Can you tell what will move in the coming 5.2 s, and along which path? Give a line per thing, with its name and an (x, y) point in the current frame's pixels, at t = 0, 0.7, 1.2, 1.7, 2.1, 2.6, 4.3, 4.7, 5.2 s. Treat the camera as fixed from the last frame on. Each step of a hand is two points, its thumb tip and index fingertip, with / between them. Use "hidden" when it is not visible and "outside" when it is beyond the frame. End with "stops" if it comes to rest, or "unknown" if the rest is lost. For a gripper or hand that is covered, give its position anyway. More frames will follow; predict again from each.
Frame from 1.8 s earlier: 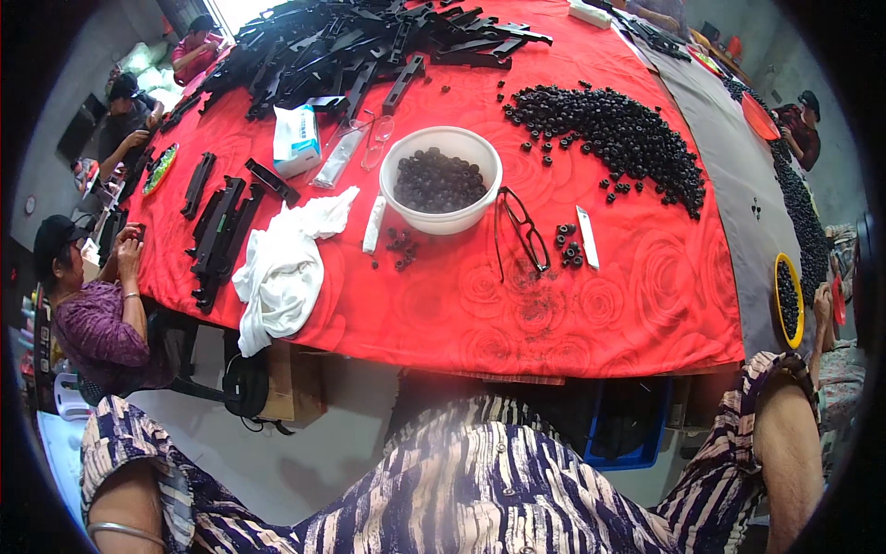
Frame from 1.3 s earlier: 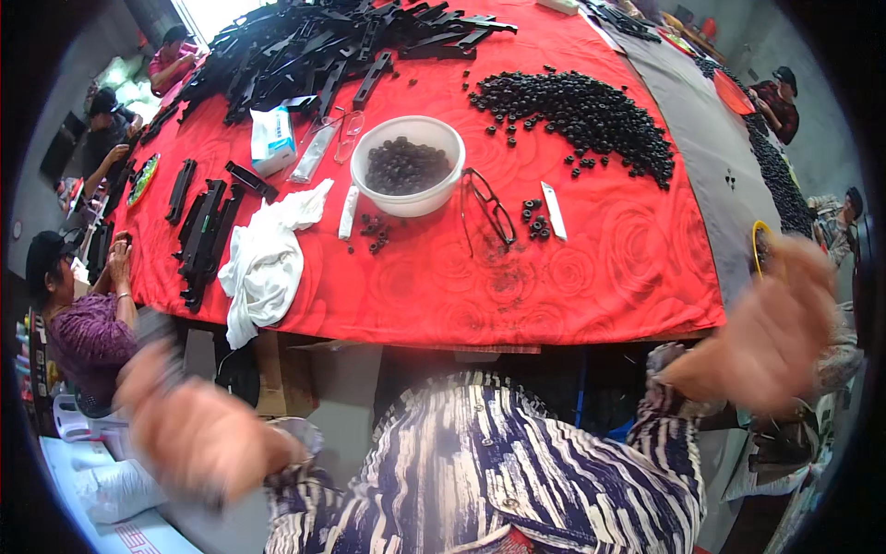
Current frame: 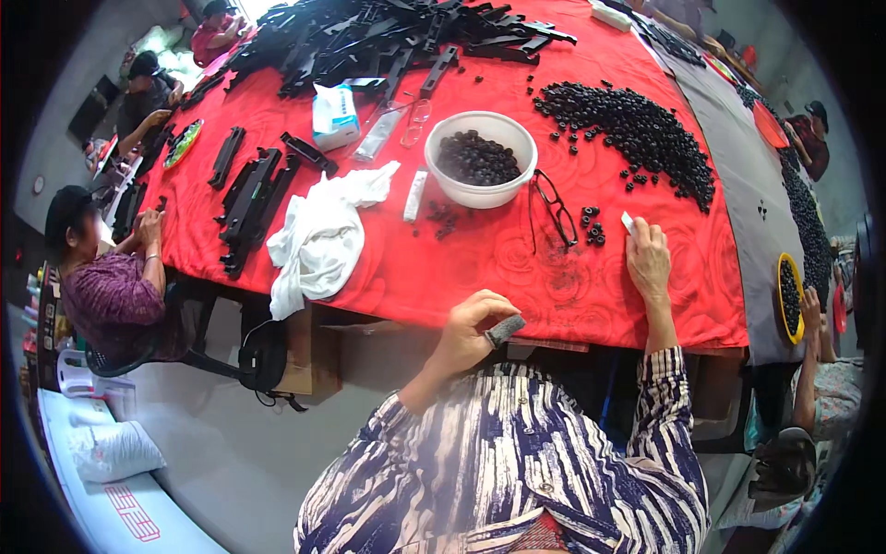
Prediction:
black-framed eyeglasses: (555, 209) (571, 192) (555, 313) (533, 321) (533, 300) (603, 268) hidden hidden hidden
left hand: (516, 326)/(514, 312) (514, 326)/(515, 311) (516, 321)/(495, 261) (510, 350)/(506, 330) (471, 284)/(486, 301) (474, 289)/(478, 243) (376, 223)/(454, 227) (566, 475)/(613, 368) (344, 313)/(385, 195)
right hand: (629, 237)/(635, 220) (583, 220)/(585, 218) (589, 319)/(599, 308) (563, 336)/(570, 320) (560, 299)/(562, 289) (683, 326)/(679, 277) (769, 445)/(815, 422) (745, 460)/(779, 447) (636, 332)/(649, 289)

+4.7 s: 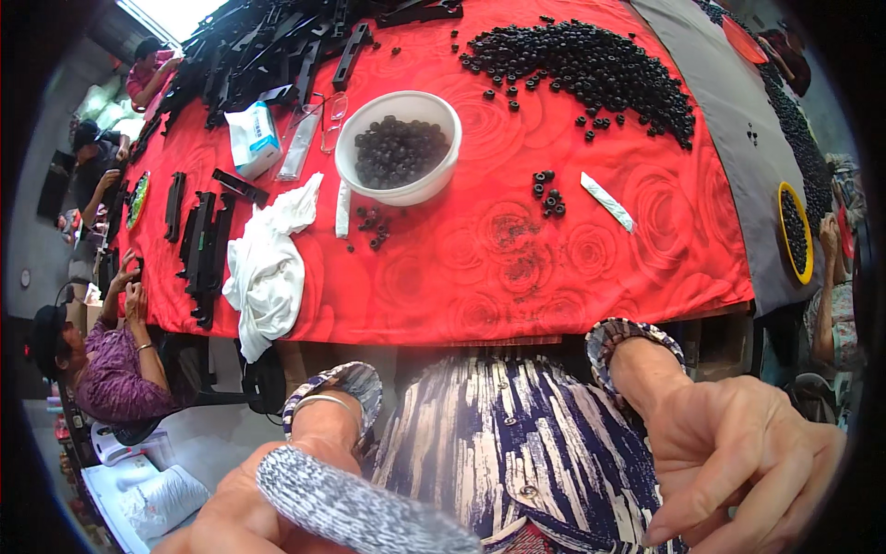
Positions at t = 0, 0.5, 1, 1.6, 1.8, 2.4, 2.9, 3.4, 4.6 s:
blade with white wrapped handle: (606, 201) (606, 201) (606, 201) (606, 201) (606, 201) (606, 201) (589, 190) (600, 195) (556, 164)
left hand: outside (244, 406)/(253, 270) (291, 314)/(345, 227) (457, 316)/(449, 292) (409, 314)/(401, 306) (337, 227)/(327, 218) (339, 208)/(329, 201) (339, 214)/(322, 200) (527, 246)/(531, 234)
right hand: (687, 553)/outside (571, 373)/(584, 319) (439, 314)/(434, 297) (500, 309)/(494, 298) (608, 216)/(608, 204) (633, 201)/(636, 193) (615, 203)/(620, 193) (613, 209)/(615, 199) (556, 174)/(556, 162)

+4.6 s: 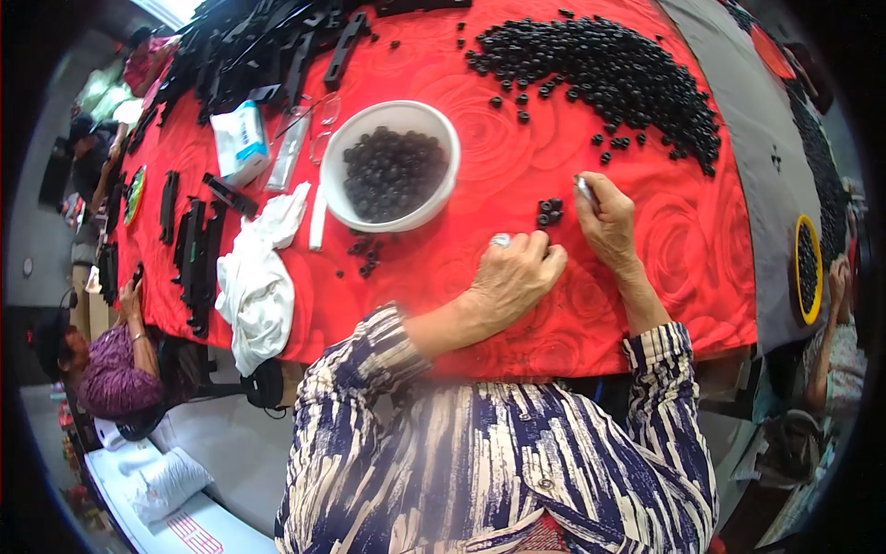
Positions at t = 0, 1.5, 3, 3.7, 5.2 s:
blade with white wrapped handle: (587, 193) (557, 270) (557, 314) (577, 244) (558, 262)
small black plastic bead: hidden (523, 275) (541, 295) stops
left hand: (543, 266)/(549, 254) (491, 260)/(516, 257) (529, 291)/(548, 289) (523, 290)/(540, 283) (525, 294)/(538, 279)
right hand: (581, 191)/(582, 179) (529, 293)/(528, 259) (539, 315)/(544, 282) (572, 292)/(559, 255) (556, 290)/(552, 266)

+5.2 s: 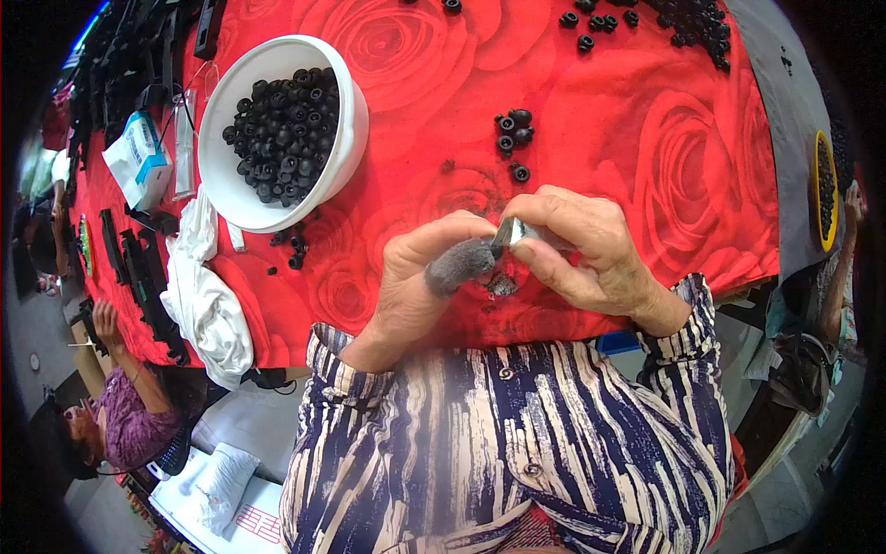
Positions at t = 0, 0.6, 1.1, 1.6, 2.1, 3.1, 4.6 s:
blade with white wrapped handle: (511, 233) (521, 249) (511, 279) (509, 308) (542, 252) (573, 201) (541, 221)
small black plastic bead: (494, 249) (461, 220) (503, 251) (496, 260) hidden hidden hidden
small black plastic bead: (519, 173) (519, 173) (519, 173) (519, 173) (519, 173) (509, 205) (506, 253)
left hand: (480, 257)/(495, 232) (448, 221)/(468, 207) (483, 251)/(499, 236) (475, 256)/(492, 259) (214, 180)/(198, 155) (494, 206)/(512, 194) (496, 268)/(514, 243)
right hand: (522, 246)/(511, 215) (523, 265)/(508, 238) (518, 270)/(497, 233) (519, 282)/(497, 260) (531, 213)/(530, 209) (532, 205)/(526, 168) (545, 245)/(530, 211)

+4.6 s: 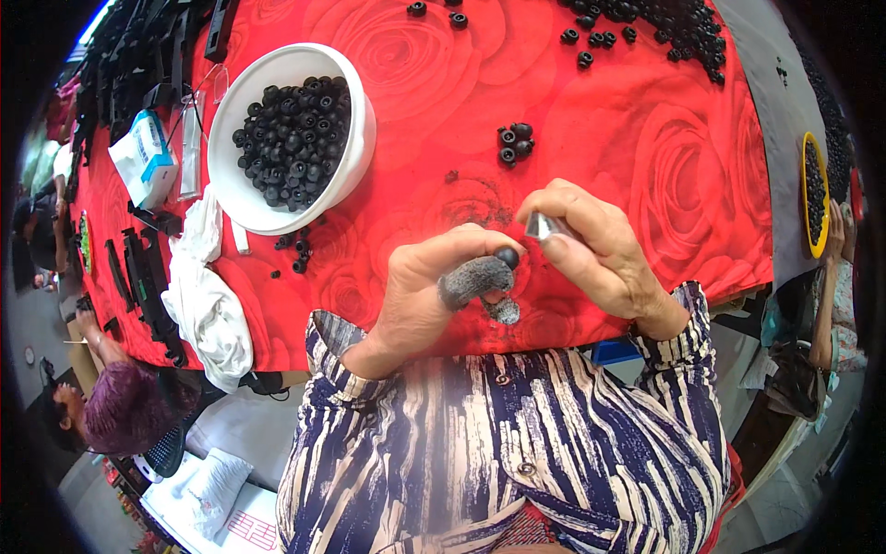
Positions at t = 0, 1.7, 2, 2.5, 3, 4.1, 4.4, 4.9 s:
blade with white wrapped handle: (541, 227) (513, 256) (545, 252) (558, 318) (531, 245) (519, 255) (515, 232) (530, 320)
small black plastic bead: (507, 258) (491, 243) (494, 241) (512, 267) (497, 272) (490, 248) (497, 253) (494, 271)
left hand: (496, 273)/(515, 249) (475, 249)/(492, 229) (474, 238)/(502, 241) (494, 263)/(509, 267) (478, 282)/(497, 255) (471, 255)/(490, 229) (475, 259)/(492, 232) (484, 285)/(501, 267)
right hand: (544, 251)/(531, 218) (527, 267)/(512, 243) (525, 264)/(511, 220) (511, 279)/(516, 258) (532, 269)/(512, 232) (527, 260)/(518, 239) (522, 247)/(514, 214) (511, 283)/(502, 267)

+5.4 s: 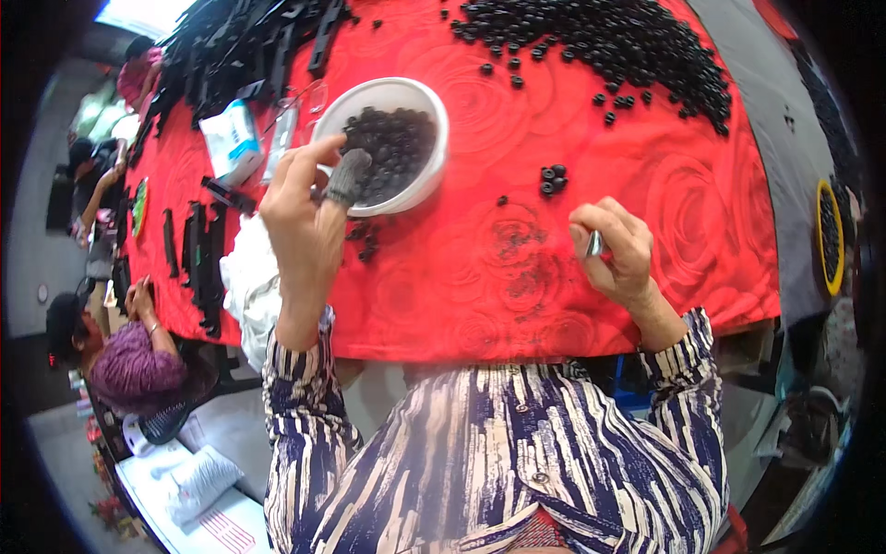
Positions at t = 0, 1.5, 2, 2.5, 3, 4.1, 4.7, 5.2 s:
blade with white wrapped handle: (595, 244) (582, 262) (589, 286) (567, 328) (578, 284) (549, 265) (555, 279) (554, 261)
small black plastic bead: (547, 188) (545, 271) (545, 273) (531, 287) (525, 291) (540, 276) (531, 256) (543, 273)
left hand: (359, 171)/(354, 140) (532, 269)/(546, 278) (536, 287)/(546, 289) (509, 279)/(534, 281) (507, 292)/(527, 279) (514, 277)/(536, 260) (513, 257)/(532, 253) (521, 271)/(540, 261)
right hand: (575, 228)/(580, 221) (544, 289)/(545, 263) (539, 294)/(539, 260) (529, 301)/(529, 271) (557, 304)/(552, 265) (558, 275)/(552, 259) (561, 286)/(556, 267) (561, 272)/(557, 250)

